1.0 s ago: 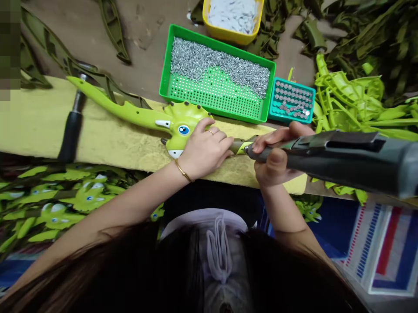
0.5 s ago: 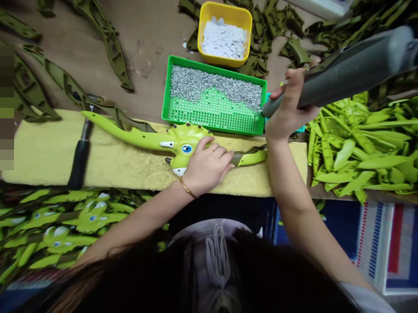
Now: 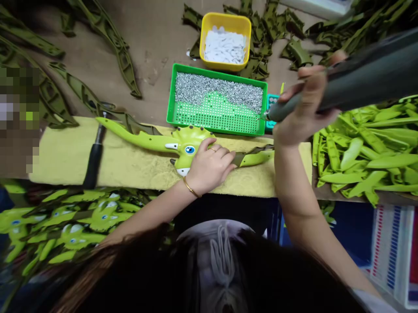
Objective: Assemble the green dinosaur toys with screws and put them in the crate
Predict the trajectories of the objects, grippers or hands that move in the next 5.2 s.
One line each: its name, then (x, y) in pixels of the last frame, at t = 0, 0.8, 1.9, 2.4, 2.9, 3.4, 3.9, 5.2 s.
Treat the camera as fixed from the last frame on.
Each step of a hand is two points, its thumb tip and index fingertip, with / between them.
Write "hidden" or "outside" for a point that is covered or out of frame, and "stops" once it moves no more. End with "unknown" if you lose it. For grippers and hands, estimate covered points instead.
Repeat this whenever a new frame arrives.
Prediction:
green dinosaur toy: (193, 148) (193, 146) (195, 150) (202, 150) (202, 150) (202, 149) stops
gray electric screwdriver: (346, 85) (319, 62) (265, 172) (283, 45) (286, 53) (259, 103) (276, 53) (239, 152)
left hand: (235, 163)/(235, 156) (233, 164)/(236, 156) (190, 164)/(180, 160) (197, 165)/(188, 160) (196, 165)/(189, 161) (197, 164)/(189, 161) (200, 165)/(193, 161) (206, 175)/(191, 161)
right hand: (316, 80)/(319, 69) (276, 76)/(283, 65) (221, 181)/(231, 145) (251, 49)/(262, 37) (256, 57)/(262, 53) (213, 131)/(223, 96) (236, 63)/(247, 47) (223, 134)/(227, 88)

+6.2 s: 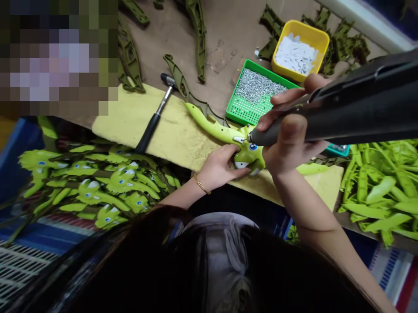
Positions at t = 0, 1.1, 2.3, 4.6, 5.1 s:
green dinosaur toy: (251, 153) (253, 151) (238, 148) (260, 164) (180, 164)
gray electric screwdriver: (340, 109) (331, 70) hidden (336, 76) (336, 76)
left hand: (249, 170)/(240, 154) (203, 119)/(192, 113) (221, 129)/(208, 124) (235, 155)/(242, 145) (121, 182)/(134, 168)
right hand: (291, 127)/(309, 80) (304, 63)/(299, 60) unknown

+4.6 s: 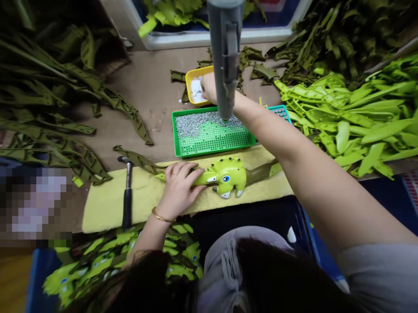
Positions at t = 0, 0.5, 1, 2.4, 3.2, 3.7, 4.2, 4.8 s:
green dinosaur toy: (229, 177) (156, 222) (118, 246) (96, 275) (148, 263) (142, 260) (141, 261) (156, 253)
small black-handled hammer: (128, 191) (128, 191) hidden (124, 196) (174, 204) (169, 207) (180, 197) (185, 185)
left hand: (204, 183)/(205, 172) (111, 267)/(109, 254) (123, 273)/(114, 264) (91, 306)/(123, 294) (149, 286)/(138, 312) (139, 285)/(130, 307) (137, 288)/(133, 304) (155, 277)/(158, 279)

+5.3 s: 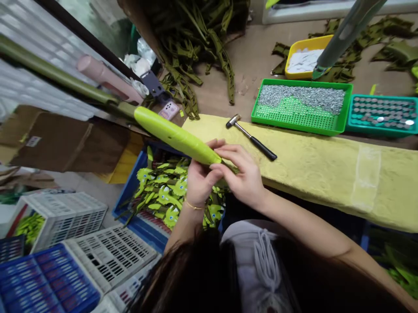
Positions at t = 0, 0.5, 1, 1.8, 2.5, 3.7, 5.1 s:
green dinosaur toy: (199, 152) (218, 144) (203, 169) (189, 190) (202, 177) (179, 182) (165, 224)
small black-handled hammer: (251, 137) (251, 137) (251, 137) (230, 125) (224, 155) (260, 147) (239, 148)
left hand: (216, 176)/(211, 148) (224, 177)/(203, 152) unknown
right hand: (216, 165)/(216, 155) (228, 160)/(226, 153) (226, 154)/(234, 144) (249, 144)/(241, 134) (251, 175)/(240, 161) (268, 160)/(272, 150) (245, 165)/(249, 150)

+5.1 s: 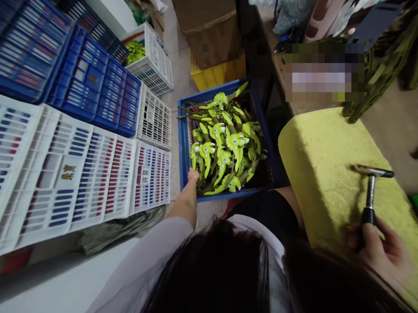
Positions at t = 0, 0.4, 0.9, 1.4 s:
left hand: (198, 168)/(194, 168) (200, 162)/(194, 160) (232, 158)/(226, 149) (243, 185)/(242, 174)
right hand: (356, 224)/(369, 214) (351, 219)/(365, 212) (349, 217)/(365, 214) (365, 220)/(375, 211)

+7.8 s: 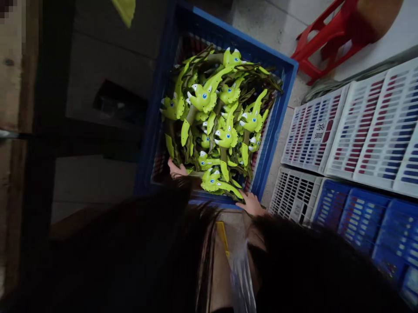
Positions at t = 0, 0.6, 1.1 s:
left hand: (184, 162)/(171, 158) (173, 192)/(161, 188) (176, 192)/(163, 188)
right hand: (237, 203)/(240, 190) (244, 199)/(247, 194) (241, 197)/(244, 194)

